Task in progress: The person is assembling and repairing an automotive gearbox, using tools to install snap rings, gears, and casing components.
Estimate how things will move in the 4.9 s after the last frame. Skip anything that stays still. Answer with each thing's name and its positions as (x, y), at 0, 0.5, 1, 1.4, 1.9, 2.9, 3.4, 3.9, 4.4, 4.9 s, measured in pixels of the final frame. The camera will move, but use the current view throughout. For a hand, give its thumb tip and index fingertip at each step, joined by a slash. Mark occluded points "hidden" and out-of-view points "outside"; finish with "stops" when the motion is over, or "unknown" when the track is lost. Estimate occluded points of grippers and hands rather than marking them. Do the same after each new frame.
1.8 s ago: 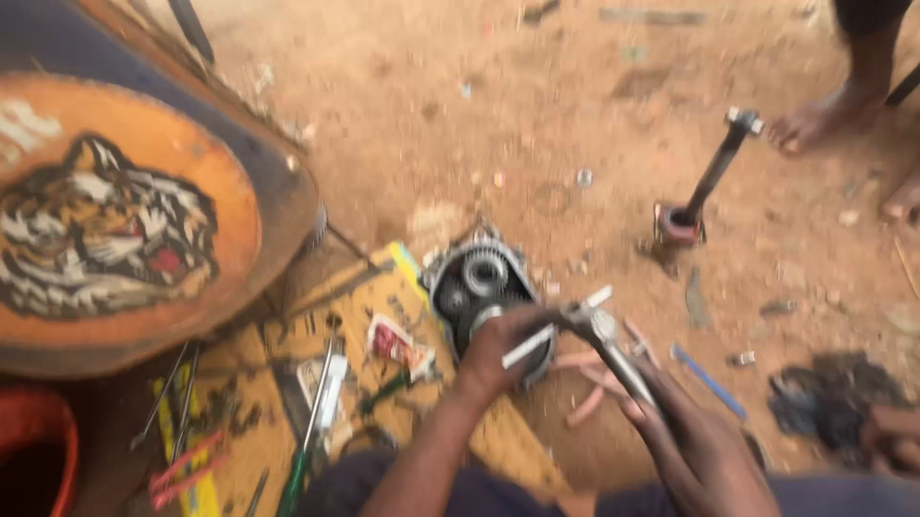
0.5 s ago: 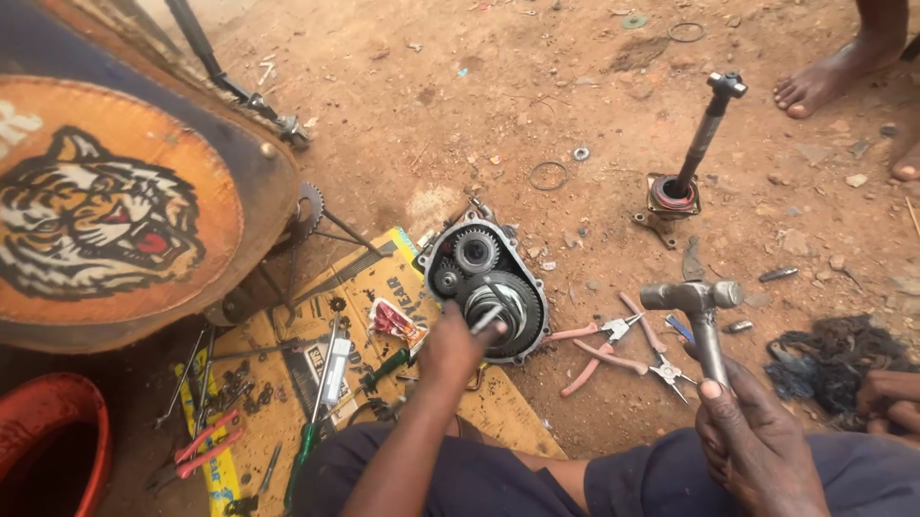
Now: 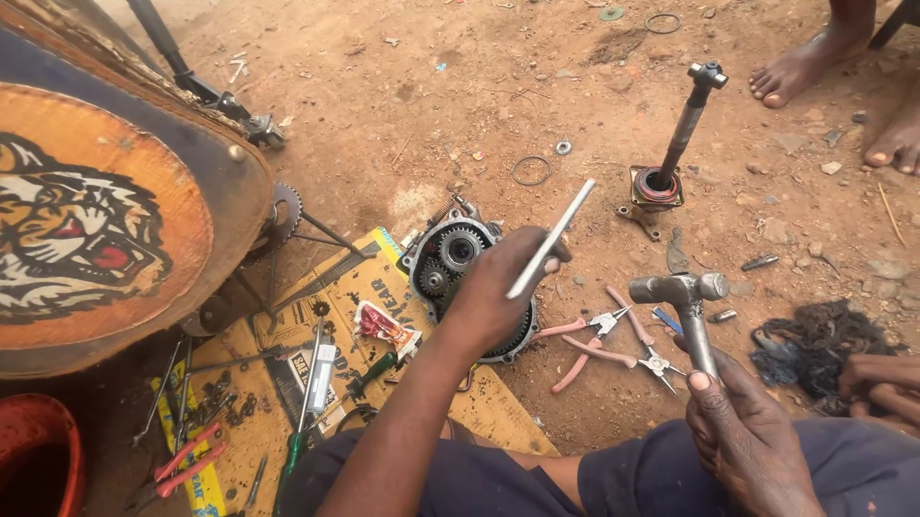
steel hammer: (691, 320) (691, 319) (695, 340) (643, 347) (703, 346) (731, 272) (723, 368) stops
metal T-handle wrench: (546, 247) (519, 288) (529, 303) (535, 308) (527, 311) (414, 292) (331, 344) (337, 379) stops
left hand: (549, 260)/(542, 258) (531, 293)/(533, 284) (526, 300)/(534, 288) (515, 314)/(534, 296) (524, 317)/(535, 305) (458, 294)/(464, 280) (328, 356)/(330, 353) (476, 397)/(513, 385) (645, 373)/(638, 350) (395, 251)/(388, 243)
right hand: (698, 380)/(682, 347) (697, 378)/(683, 349) (718, 404)/(713, 351) (642, 412)/(645, 358) (715, 420)/(709, 369) (763, 306)/(766, 255) (842, 389)/(847, 379) outside (749, 355)/(731, 321) (713, 331)/(712, 306)

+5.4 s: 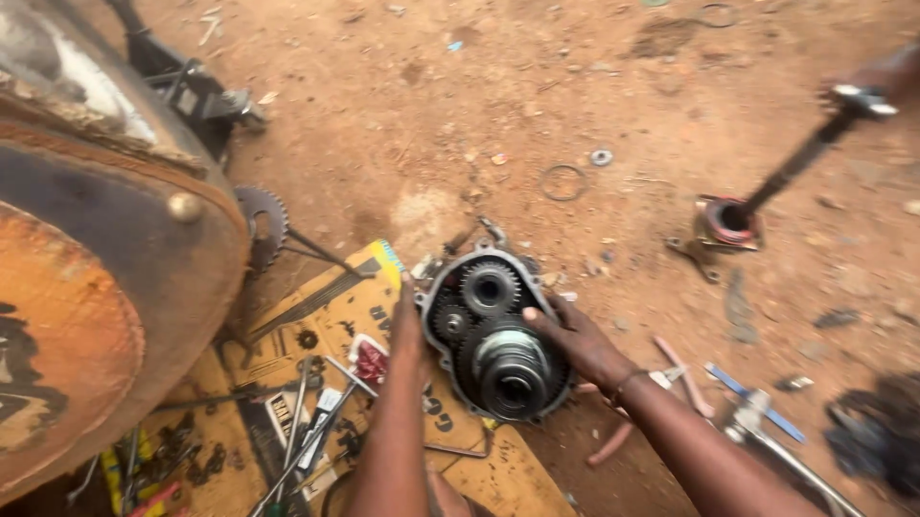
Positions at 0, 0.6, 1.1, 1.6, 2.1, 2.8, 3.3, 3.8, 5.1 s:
blue hacksaw blade: (755, 401) (755, 401) (755, 401) (755, 401) (755, 401) (714, 359) (621, 396) (541, 418) (534, 419)
blue-grey rag: hidden hidden outside (591, 507) hidden hidden hidden outside outside
left hand: (397, 273)/(413, 285) (428, 265)/(409, 292) (384, 271)/(368, 281) (441, 316)/(422, 307) outside outside (525, 423)/(495, 380) (511, 410)/(490, 360) (522, 416)/(492, 357)
right hand: (526, 316)/(531, 299) (564, 334)/(578, 302) (581, 484)/(577, 437) (574, 486)/(563, 462) (749, 390)/(730, 373) (721, 382)/(734, 371) (635, 397)/(634, 381) (582, 467)/(535, 412) (580, 474)/(530, 407)

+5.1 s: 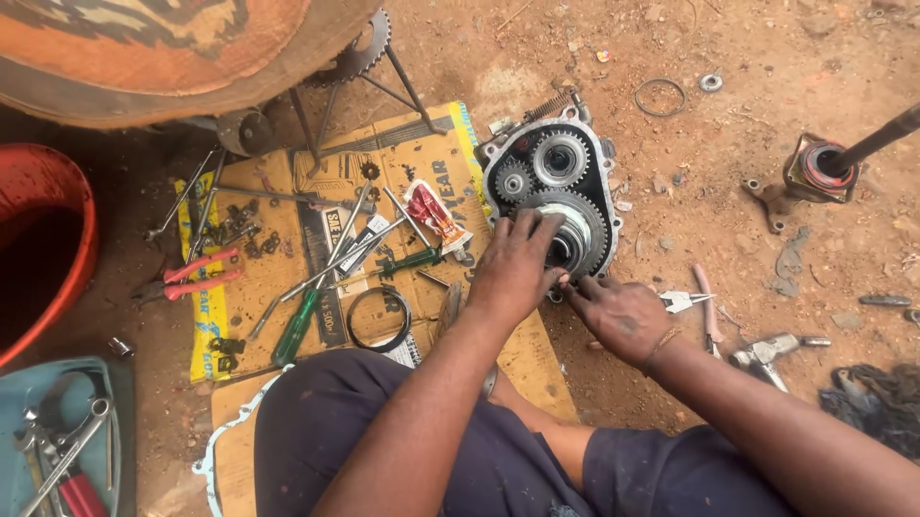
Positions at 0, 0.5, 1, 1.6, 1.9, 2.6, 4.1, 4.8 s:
gearbox casing with gears: (553, 203) (553, 203) (553, 203) (553, 203) (553, 203) (553, 203) (560, 206) (596, 267)
blue hacksaw blade: (566, 292) (589, 286) (572, 295) (573, 294) (574, 307) (556, 303) hidden hidden
left hand: (562, 274)/(555, 211) (559, 275)/(571, 209) (556, 282)/(576, 216) (561, 282)/(574, 218) (564, 281)/(572, 216) (568, 282)/(572, 216) (516, 152)/(512, 182) (538, 193)/(565, 229)
right hand: (592, 350)/(566, 281) (605, 316)/(583, 284) (594, 348)/(569, 295) (593, 344)/(565, 292) (572, 321)/(576, 312) (560, 317)/(568, 306) (629, 194)/(609, 222) (669, 228)/(672, 279)

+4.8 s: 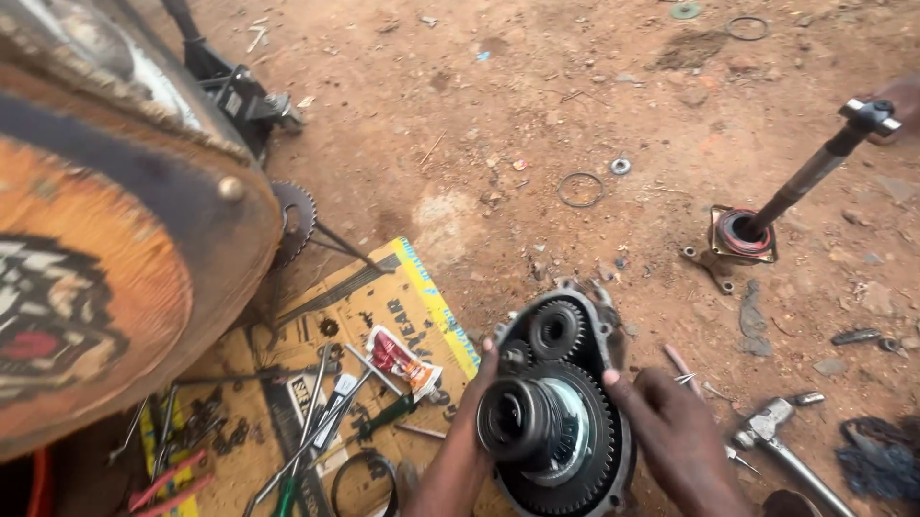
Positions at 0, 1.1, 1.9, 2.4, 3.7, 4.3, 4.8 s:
gearbox casing with gears: (558, 402) (556, 419) (500, 377) (515, 357) (585, 293) (715, 307) (694, 306)
left hand: (479, 340)/(519, 361) (505, 405)/(483, 400) (488, 339)/(474, 332) (532, 364)/(506, 318) (571, 314)/(552, 278) (662, 304)/(657, 272) (640, 301)/(649, 275)
right hand: (607, 368)/(629, 417) (618, 343)/(609, 343) (542, 326)/(564, 298) (584, 314)/(589, 299) (631, 257)/(645, 235) (667, 264)/(719, 220) (631, 269)/(684, 238)

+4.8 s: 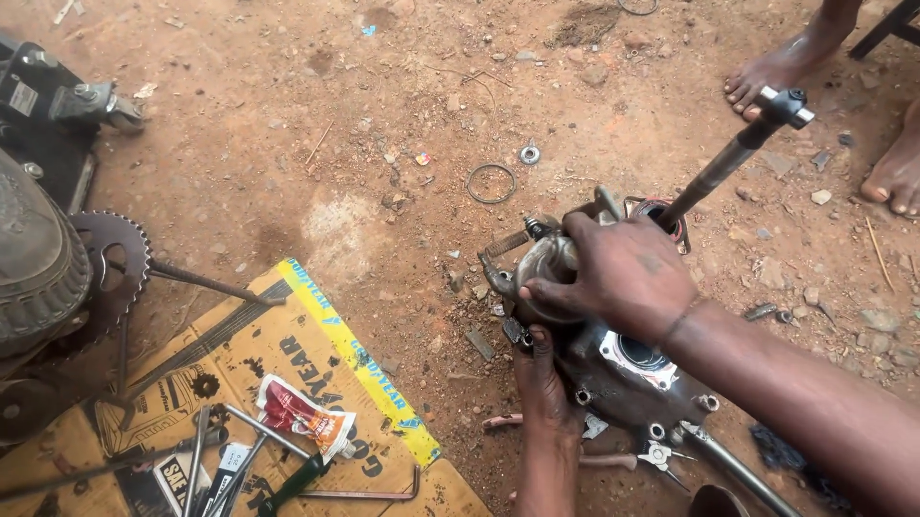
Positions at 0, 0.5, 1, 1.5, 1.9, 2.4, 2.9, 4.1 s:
blue hacksaw blade: outside outside outside outside outside outside hidden (631, 269)
blue-grey rag: hidden hidden hidden outside outside outside outside (501, 336)
left hand: (542, 332)/(549, 291) (528, 341)/(538, 304) (445, 333)/(456, 322) outside/(539, 486) outside outside (445, 504)/(426, 460) (509, 332)/(490, 267)
right hand: (530, 295)/(581, 253) (524, 293)/(573, 256) (711, 378)/(715, 320) outside outside outside outside (635, 278)/(644, 268)

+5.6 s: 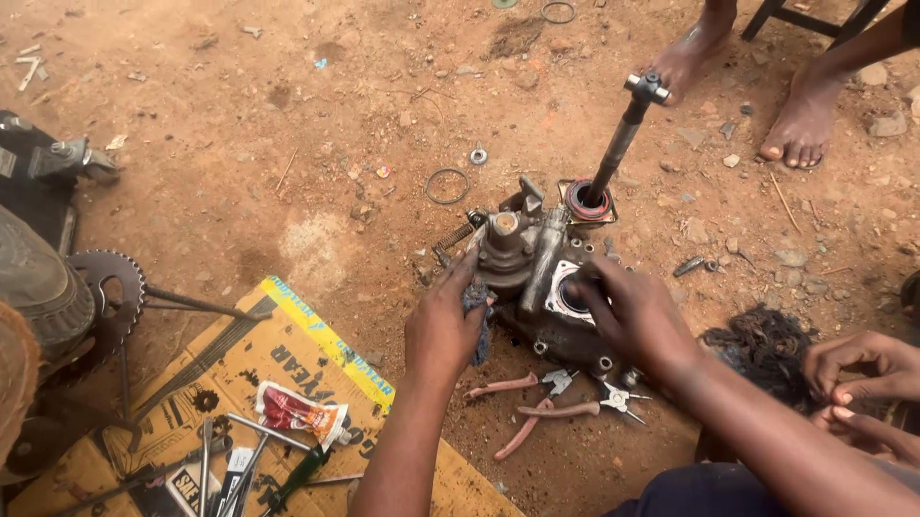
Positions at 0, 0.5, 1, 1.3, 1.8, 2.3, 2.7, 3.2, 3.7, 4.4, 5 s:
blue hacksaw blade: hidden hidden hidden (630, 287) (631, 311) (628, 325) (622, 341) outside stops
blue-grey rag: (477, 312) (478, 311) (476, 310) (477, 313) (475, 313) (477, 315) (479, 311) (528, 319) (443, 344) (483, 315) (482, 311)
black oily rag: (762, 349) (762, 349) (762, 349) (762, 349) (762, 349) (762, 349) (762, 349) (762, 349) (752, 339) (560, 253) (546, 312)
left hand: (486, 307)/(473, 245) (485, 313)/(472, 247) (487, 311)/(472, 245) (486, 314)/(472, 249) (483, 312)/(471, 247) (487, 312)/(471, 245) (491, 312)/(473, 243) (510, 276)/(506, 293) (449, 300)/(440, 319) (503, 311)/(461, 224) (512, 314)/(465, 222)
right hand: (585, 273)/(587, 272) (578, 275)/(582, 268) (580, 289)/(582, 278) (616, 280)/(630, 287) (661, 310)/(638, 297) (638, 326)/(618, 306) (629, 329)/(607, 309) (652, 415)/(637, 388) (763, 378)/(747, 327) (576, 268)/(579, 251) (582, 311)/(554, 303)

